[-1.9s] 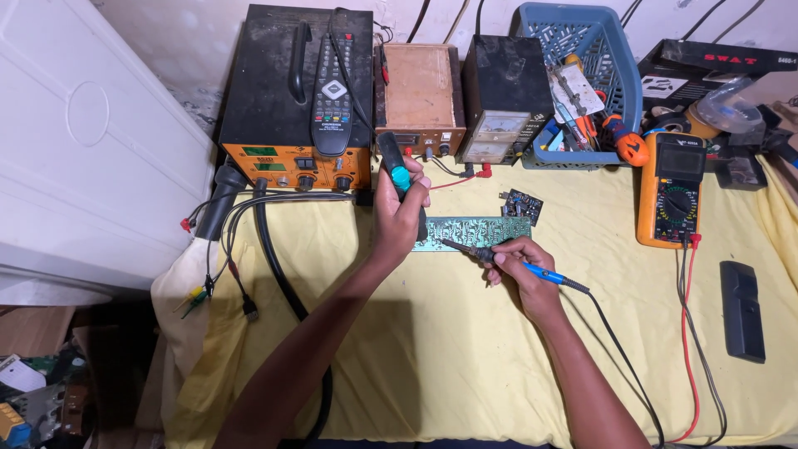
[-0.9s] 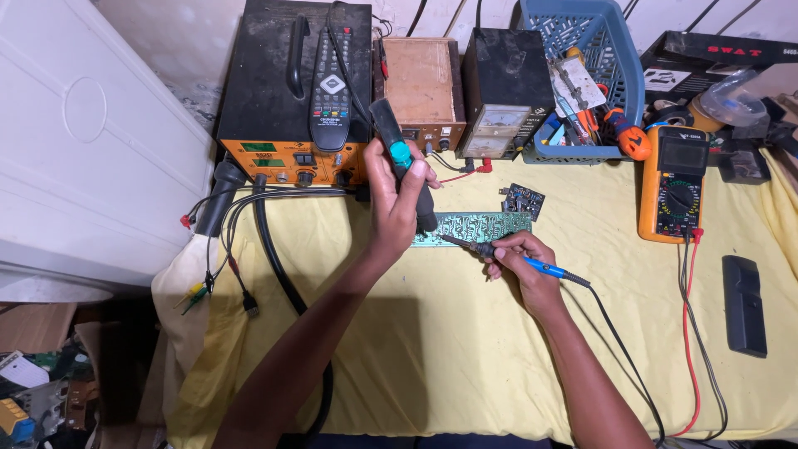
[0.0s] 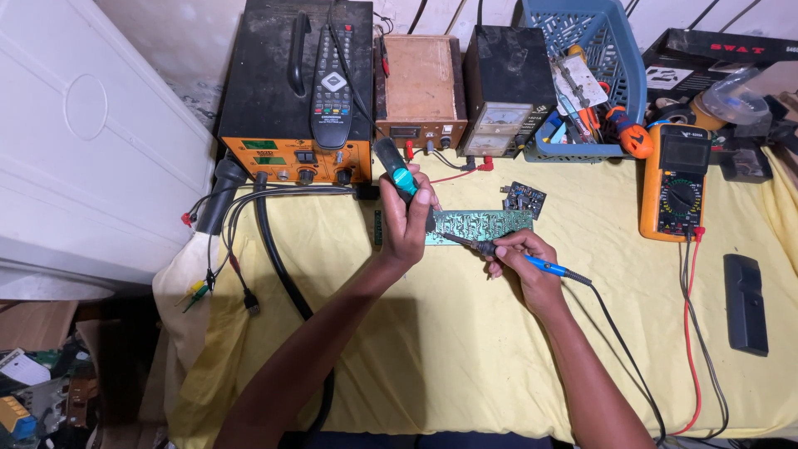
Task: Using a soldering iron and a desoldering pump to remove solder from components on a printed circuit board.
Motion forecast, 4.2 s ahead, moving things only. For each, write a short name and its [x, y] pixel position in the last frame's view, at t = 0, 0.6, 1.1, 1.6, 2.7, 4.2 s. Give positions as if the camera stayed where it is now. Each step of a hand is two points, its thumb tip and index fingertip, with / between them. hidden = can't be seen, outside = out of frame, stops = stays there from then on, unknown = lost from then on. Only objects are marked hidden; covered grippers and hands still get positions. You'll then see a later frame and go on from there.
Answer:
black and teal desoldering pump: [408, 187] [408, 190] [412, 196] [298, 130] [30, 167] [117, 136]
blue-handled soldering iron: [514, 256] [514, 256] [515, 257] [526, 247] stops
left hand: [420, 190]/[420, 170] [421, 193]/[424, 181] [425, 200]/[427, 188] [323, 133]/[306, 102] outside/[17, 158] [15, 117]/[79, 106]
right hand: [498, 249]/[496, 244] [498, 249]/[496, 244] [497, 250]/[495, 244] [520, 241]/[515, 235] stops

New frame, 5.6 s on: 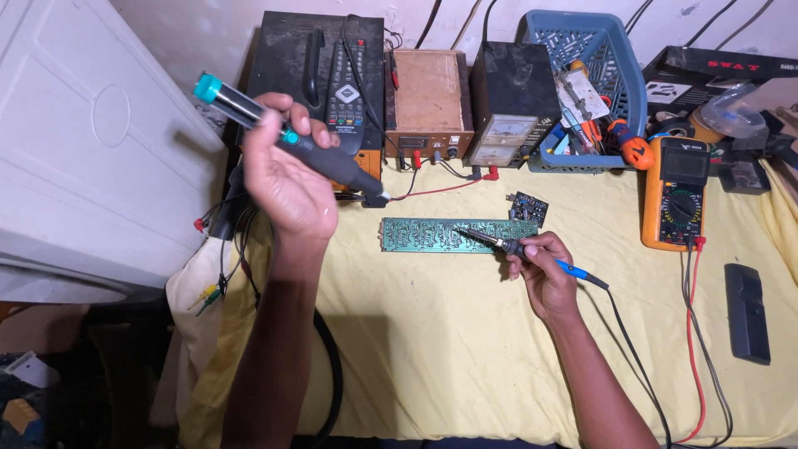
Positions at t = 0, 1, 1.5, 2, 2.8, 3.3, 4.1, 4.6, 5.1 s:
black and teal desoldering pump: [293, 141] [412, 180] [46, 102] [68, 143] [100, 133] [83, 173] [68, 178] [62, 182] [56, 186]
left hand: [255, 115]/[287, 102] [431, 197]/[418, 166] [58, 82]/[33, 67] [16, 118]/[46, 104] [85, 110]/[90, 110] [33, 155]/[80, 166] [0, 172]/[49, 152] unknown

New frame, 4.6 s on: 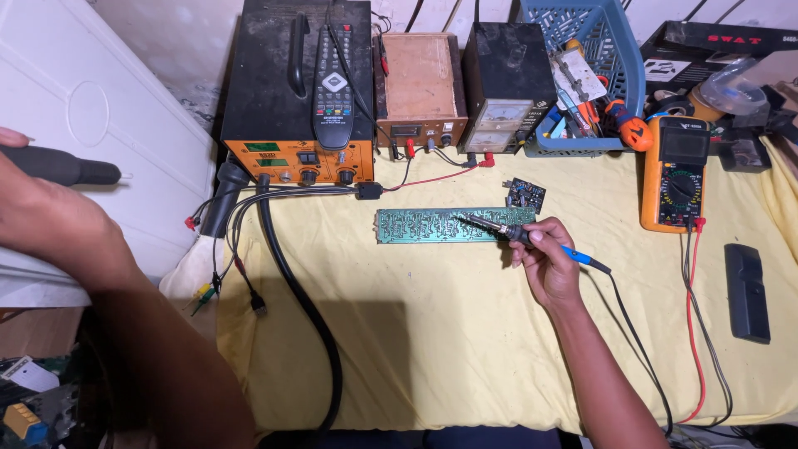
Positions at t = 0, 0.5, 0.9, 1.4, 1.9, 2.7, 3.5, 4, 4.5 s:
black and teal desoldering pump: [33, 188] [28, 191] [45, 180] [29, 191] [61, 194] [377, 232] stops
blue-handled soldering iron: [536, 239] [536, 240] [538, 240] [536, 240] [538, 240] [554, 239] [553, 242] [523, 248] [518, 249]
right hand: [532, 235]/[529, 233] [534, 235]/[529, 231] [535, 235]/[532, 232] [533, 235]/[530, 233] [538, 236]/[531, 229] [556, 234]/[548, 226] [551, 237]/[545, 229] [509, 243]/[507, 234] [501, 243]/[500, 233]

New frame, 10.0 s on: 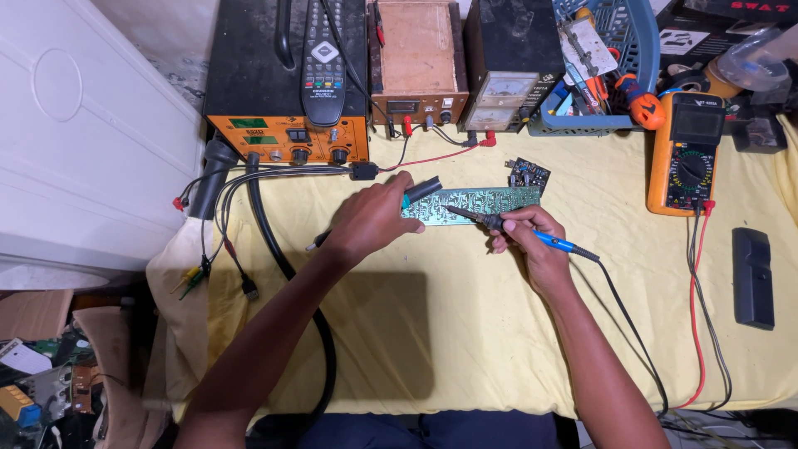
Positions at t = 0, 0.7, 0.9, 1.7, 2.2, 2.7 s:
black and teal desoldering pump: [377, 213] [377, 213] [377, 214] [376, 213] [378, 211] [370, 147]
left hand: [415, 230]/[409, 194] [415, 229]/[410, 194] [414, 230]/[409, 195] [415, 230]/[409, 194] [417, 229]/[411, 189] [384, 146]/[363, 104]

